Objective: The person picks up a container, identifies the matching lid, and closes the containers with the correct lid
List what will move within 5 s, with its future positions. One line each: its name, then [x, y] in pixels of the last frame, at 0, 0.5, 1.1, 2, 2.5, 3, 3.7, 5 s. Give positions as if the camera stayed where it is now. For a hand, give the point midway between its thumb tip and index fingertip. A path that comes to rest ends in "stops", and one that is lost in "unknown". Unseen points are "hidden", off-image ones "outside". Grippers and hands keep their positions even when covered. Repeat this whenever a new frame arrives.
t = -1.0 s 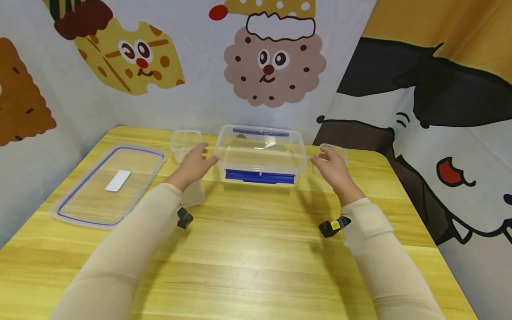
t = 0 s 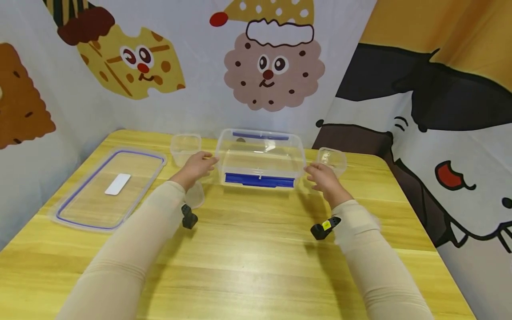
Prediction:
large clear container with blue latches: [260, 160] [260, 161] [260, 160] [262, 162] [263, 166] [264, 172] [265, 184] [265, 200]
left hand: [216, 156] [217, 158] [218, 159] [216, 162] [215, 167] [214, 174] [212, 187] [212, 205]
right hand: [310, 165] [307, 167] [308, 167] [312, 169] [315, 175] [318, 183] [321, 196] [322, 213]

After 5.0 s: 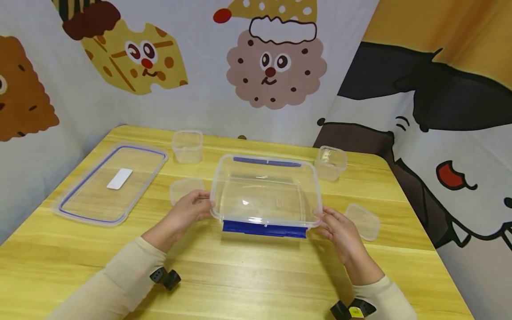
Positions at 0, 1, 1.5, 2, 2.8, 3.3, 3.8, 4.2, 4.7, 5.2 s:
left hand: [213, 200] [213, 197] [213, 197] [205, 191] [183, 178] [156, 171] [128, 169] [114, 166] [88, 165] [68, 169]

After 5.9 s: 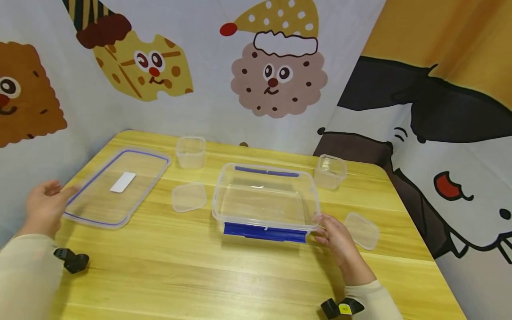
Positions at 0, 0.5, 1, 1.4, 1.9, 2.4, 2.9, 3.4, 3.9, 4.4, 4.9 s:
left hand: [64, 182] [61, 187] [58, 191] [62, 194] [69, 199] [73, 201] [73, 201] [67, 198] [63, 193] [60, 186] [59, 186]

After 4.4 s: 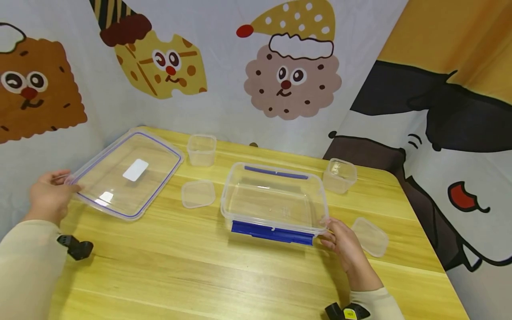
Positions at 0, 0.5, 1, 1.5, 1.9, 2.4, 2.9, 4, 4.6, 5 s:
large clear lid with blue seal: [129, 173] [129, 173] [125, 173] [123, 172] [118, 171] [114, 163] [119, 156] [169, 150] [196, 150] [216, 154]
left hand: [79, 177] [78, 177] [75, 175] [69, 173] [62, 170] [51, 162] [55, 155] [109, 139] [139, 133] [160, 133]
right hand: [325, 220] [325, 221] [325, 221] [326, 221] [325, 221] [326, 221] [325, 222] [324, 222] [329, 218] [336, 214]

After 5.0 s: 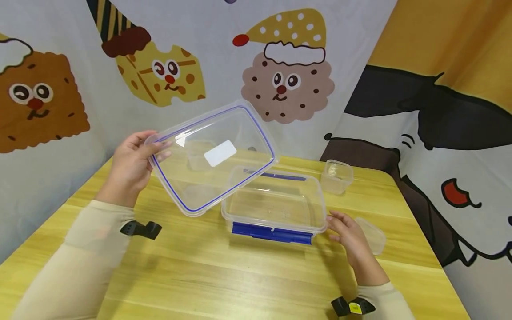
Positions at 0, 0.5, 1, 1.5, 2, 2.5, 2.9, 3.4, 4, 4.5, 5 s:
large clear lid with blue seal: [214, 157] [232, 162] [249, 164] [259, 166] [264, 168] [267, 169] [270, 168] [272, 163] [276, 153] [281, 148] [280, 150]
left hand: [161, 137] [182, 137] [200, 134] [213, 132] [220, 131] [225, 130] [229, 128] [230, 128] [227, 133] [224, 144] [218, 151]
right hand: [332, 213] [340, 193] [333, 175] [323, 161] [318, 159] [318, 163] [320, 166] [322, 165] [327, 160] [334, 159] [337, 161]

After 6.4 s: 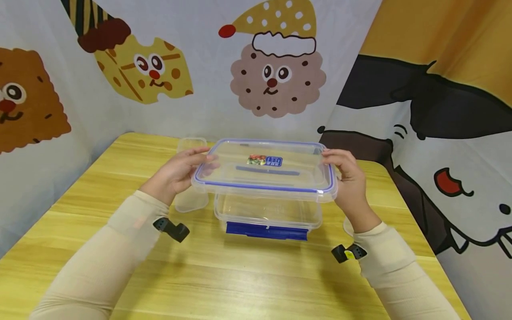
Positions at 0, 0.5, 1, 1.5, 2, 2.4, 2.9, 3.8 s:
large clear lid with blue seal: [265, 166] [263, 166] [262, 167] [265, 170] [267, 172] [269, 175] [270, 178] [271, 183]
left hand: [211, 152] [209, 149] [208, 150] [212, 153] [216, 157] [219, 160] [223, 165] [224, 173]
right hand: [323, 167] [324, 161] [329, 162] [327, 165] [321, 168] [320, 170] [321, 173] [320, 179]

